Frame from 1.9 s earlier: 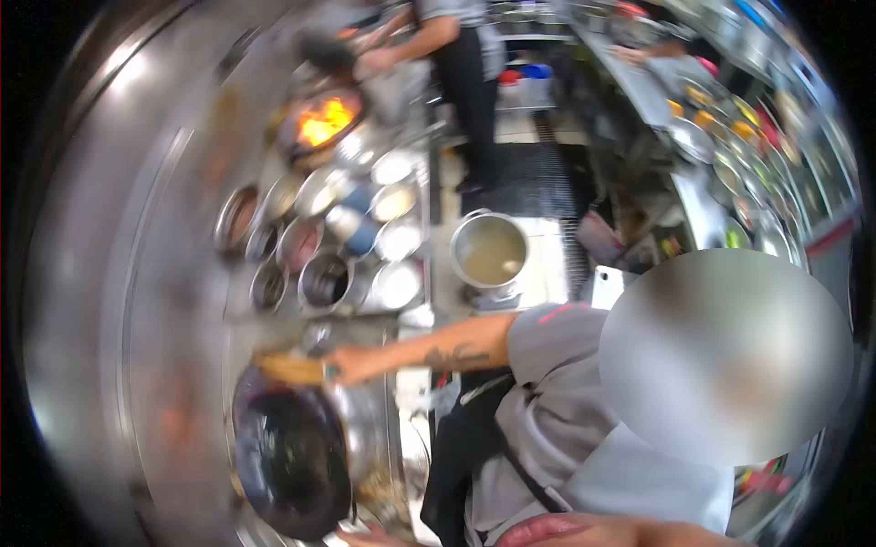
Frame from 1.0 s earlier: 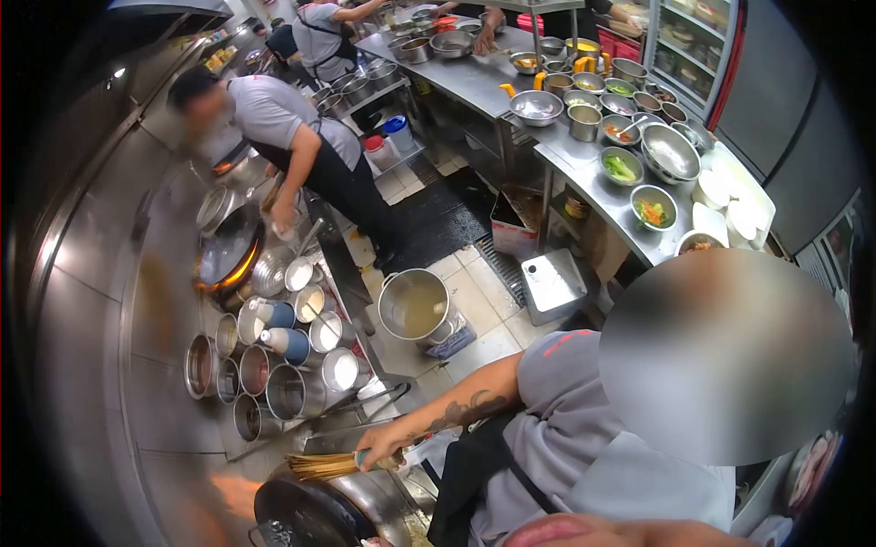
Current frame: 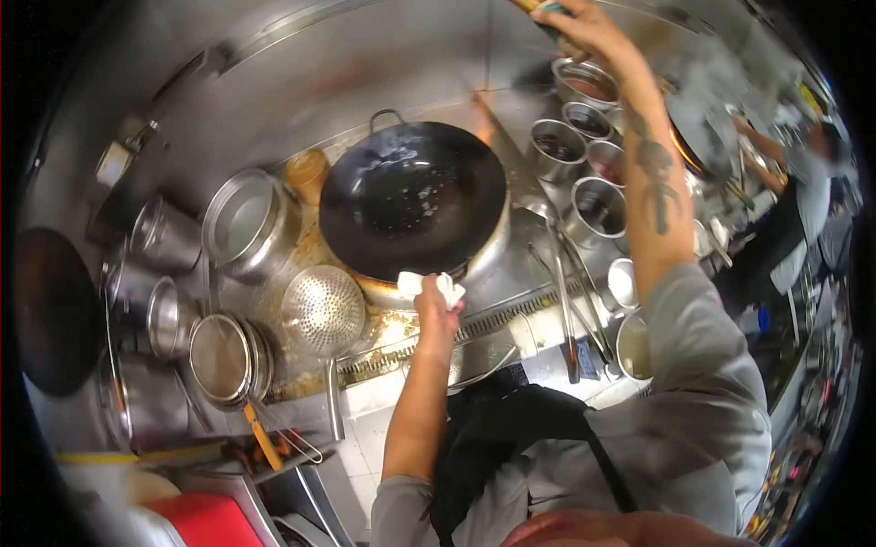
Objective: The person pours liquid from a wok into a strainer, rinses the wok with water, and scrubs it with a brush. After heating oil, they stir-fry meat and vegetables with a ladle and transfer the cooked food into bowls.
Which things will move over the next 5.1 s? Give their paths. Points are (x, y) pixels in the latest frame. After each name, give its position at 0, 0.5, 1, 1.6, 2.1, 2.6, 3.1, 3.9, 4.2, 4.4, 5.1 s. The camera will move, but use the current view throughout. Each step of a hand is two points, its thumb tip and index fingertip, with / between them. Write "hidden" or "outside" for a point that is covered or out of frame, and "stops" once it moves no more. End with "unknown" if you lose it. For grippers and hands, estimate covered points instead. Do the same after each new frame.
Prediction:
bamboo wok brush: (538, 8) (455, 147) (446, 122) (402, 204) (413, 225) (416, 208) (432, 213) (535, 279) (533, 293) stops
small white cloth: (430, 287) (426, 287) (428, 289) (427, 289) (427, 291) (372, 379) (388, 381) hidden hidden hidden hidden
long steel ladle with wooden handle: (558, 280) (558, 280) (558, 280) (558, 280) (558, 280) (558, 280) (558, 280) (565, 281) (567, 282) (581, 279) (618, 283)
left hand: (432, 273)/(442, 276) (425, 273)/(437, 277) (424, 273)/(437, 278) (425, 274)/(436, 276) (424, 275)/(436, 281) (390, 381)/(372, 385) (395, 393)/(366, 383) (502, 409)/(505, 395) (549, 387)/(550, 361) (564, 394)/(566, 365) (548, 413)/(547, 404)
right hand: (533, 18)/(532, 9) (474, 170)/(476, 161) (467, 146)/(476, 139) (420, 222)/(423, 211) (447, 242)/(448, 232) (442, 224)/(446, 217) (460, 218)/(463, 207) (551, 318)/(554, 316) (559, 348)/(564, 338) (573, 347)/(578, 336) (605, 387)/(608, 379)

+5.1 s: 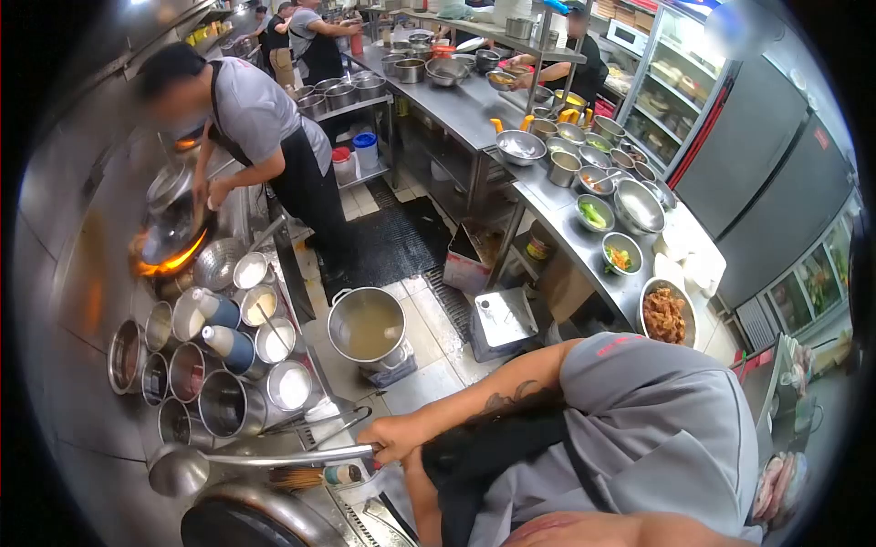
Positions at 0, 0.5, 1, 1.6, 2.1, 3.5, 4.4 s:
long steel ladle with wooden handle: (267, 459) (192, 399) (126, 350) (122, 348) (137, 447) (634, 342) (702, 292)
left hand: (440, 440)/(432, 438) (429, 473)/(425, 474) (452, 498)/(450, 501) (475, 502)/(475, 505) (509, 507)/(505, 511) (475, 466)/(476, 469) (617, 273)/(611, 273)
right hand: (379, 456)/(370, 451) (289, 413)/(286, 411) (164, 355)/(169, 355) (146, 356)/(150, 354) (163, 413)/(165, 418) (627, 390)/(611, 385) (708, 344)/(699, 336)

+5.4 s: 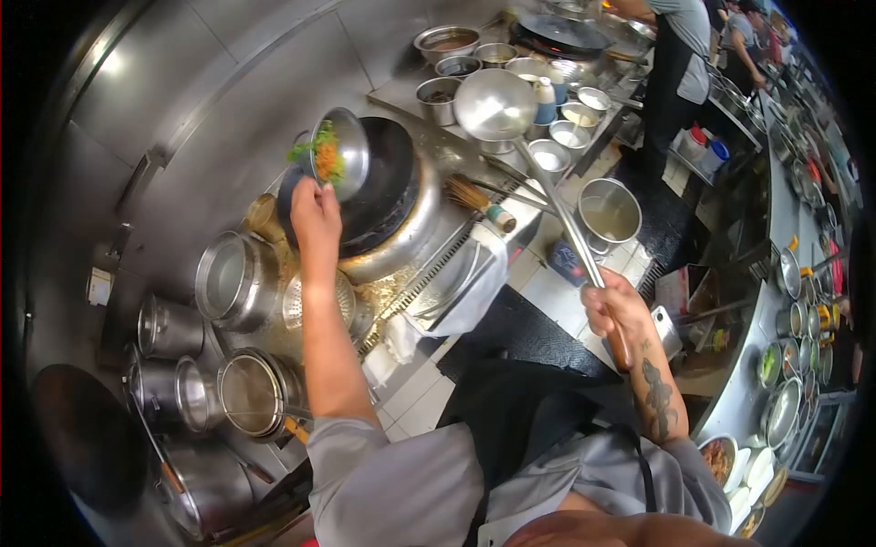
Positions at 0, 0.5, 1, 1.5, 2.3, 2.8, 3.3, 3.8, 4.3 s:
long steel ladle with wooden handle: (554, 202) (412, 179) (464, 178) (698, 329) (745, 475) (757, 430) (745, 376) (553, 263) (550, 285)
small steel bowl of chopped vegetables: (338, 155) (311, 152) (344, 151) (637, 226) (753, 413) stops
small steel bowl of leafy greens: (769, 365) (769, 365) (769, 365) (769, 365) (773, 360) (756, 339) (657, 352) (301, 204) (322, 214)
left hand: (328, 190)/(323, 196) (300, 177)/(302, 170) (322, 176)/(314, 179) (577, 212)/(571, 213) (756, 352)/(746, 350) (734, 333)/(733, 330) (588, 348)/(581, 356) (308, 236)/(300, 225) (321, 248)/(312, 251)
right hand: (593, 296)/(578, 273) (436, 221)/(432, 219) (479, 218)/(468, 223) (674, 401)/(670, 377) (697, 522)/(704, 506) (713, 494)/(718, 475) (736, 453)/(731, 433) (594, 343)/(573, 323) (588, 351)/(569, 339)

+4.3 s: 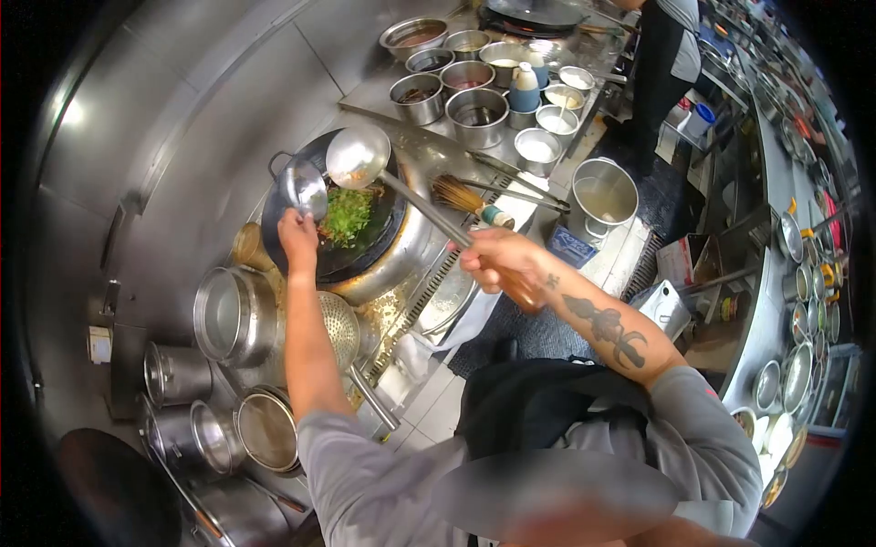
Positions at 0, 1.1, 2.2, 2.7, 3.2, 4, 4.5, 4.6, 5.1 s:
long steel ladle with wooden handle: (427, 209) (723, 327) (372, 162) (475, 191) (598, 239) (709, 375) (698, 341) (695, 322) (601, 213)
small steel bowl of leafy greens: (302, 191) (663, 227) (297, 158) (282, 172) (569, 187) (743, 369) stops
large steel colander: (743, 423) (743, 423) (743, 423) (743, 423) (743, 423) (699, 439) (694, 417) (679, 389) (426, 183)
fried meat pieces: (685, 420) (685, 420) (685, 420) (685, 420) (685, 420) (681, 420) (675, 405) (666, 379) (428, 187)
left hand: (309, 219)/(302, 221) (640, 236)/(637, 237) (304, 181)/(300, 180) (292, 183)/(289, 176) (528, 193)/(529, 186) (659, 398)/(657, 395) (652, 401)/(647, 404) (630, 378)/(629, 380) (396, 220)/(394, 224)
right hand: (468, 256)/(455, 250) (696, 393)/(700, 373) (396, 188)/(393, 187) (442, 213)/(443, 208) (584, 304)/(582, 287) (658, 437)/(666, 417) (656, 415)/(661, 392) (655, 404)/(661, 379) (606, 301)/(605, 280)

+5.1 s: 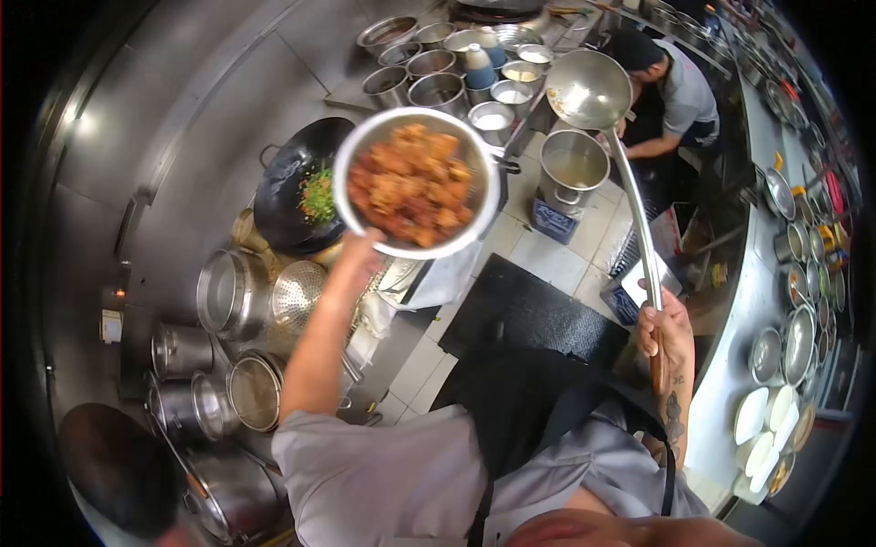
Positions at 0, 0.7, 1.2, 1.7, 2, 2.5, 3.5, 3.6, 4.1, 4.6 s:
small white cloth: (374, 315) (374, 315) (374, 315) hidden hidden hidden (374, 308) (358, 312) (353, 313) (350, 280)
long steel ladle with wooden handle: (635, 205) (519, 167) (667, 226) (780, 400) (792, 410) (764, 304) (460, 38) (457, 31) (427, 33) (420, 29)
large steel colander: (416, 182) (240, 153) (466, 133) (756, 306) (796, 345) (806, 335) (806, 335) (806, 335) hidden hidden
fried meat pieces: (412, 185) (319, 180) stops
left hand: (380, 231)/(378, 236) (231, 186)/(217, 185) (415, 166)/(412, 166) (728, 306)/(725, 307) (781, 340)/(776, 346) (648, 303)/(646, 304) (380, 317)/(360, 312) (368, 317)/(354, 313) (343, 302)/(351, 305) (324, 292)/(340, 271)
right hand: (649, 311)/(643, 284) (555, 255)/(545, 238) (669, 319)/(656, 294) (732, 461)/(739, 440) (732, 480)/(742, 457) (733, 412)/(732, 386) (493, 73)/(486, 72) (484, 61)/(483, 62) (442, 49)/(447, 51) (431, 37)/(435, 38)

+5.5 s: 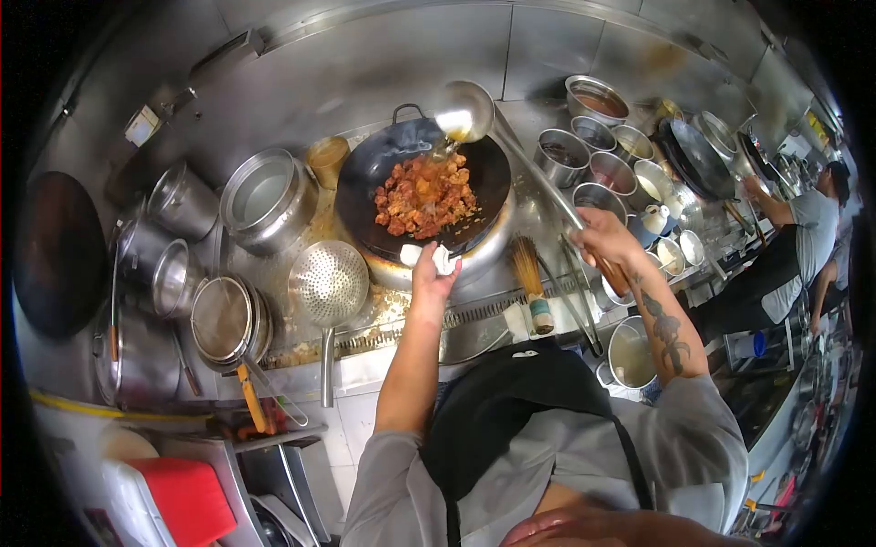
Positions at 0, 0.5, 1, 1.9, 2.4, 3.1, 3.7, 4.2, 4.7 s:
black wok: (423, 189) (428, 205) (437, 210) stops
small white cloth: (427, 257) (430, 280) (429, 287) (424, 296) (418, 282) (435, 319) (433, 316) (421, 284) (417, 284)
long steel ladle with wooden handle: (531, 170) (530, 260) (532, 252) (509, 246) (517, 258) (511, 256) (513, 252) (513, 252) (518, 267)
fried meat pieces: (424, 194) (428, 210) (435, 184) (450, 189) (452, 207) (448, 183) (444, 177) (448, 194) (448, 214)
left hand: (432, 241)/(436, 242) (436, 260)/(443, 259) (433, 268)/(442, 270) (427, 281)/(436, 287) (424, 264)/(433, 265) (442, 308)/(449, 312) (438, 300)/(446, 302) (424, 267)/(432, 270) (422, 267)/(430, 267)
right hand: (576, 238)/(565, 224) (638, 295)/(611, 264) (618, 286)/(597, 260) (581, 284)/(568, 273) (606, 294)/(593, 284) (584, 291)/(570, 275) (583, 287)/(577, 281) (593, 292)/(585, 282) (608, 299)/(595, 282)

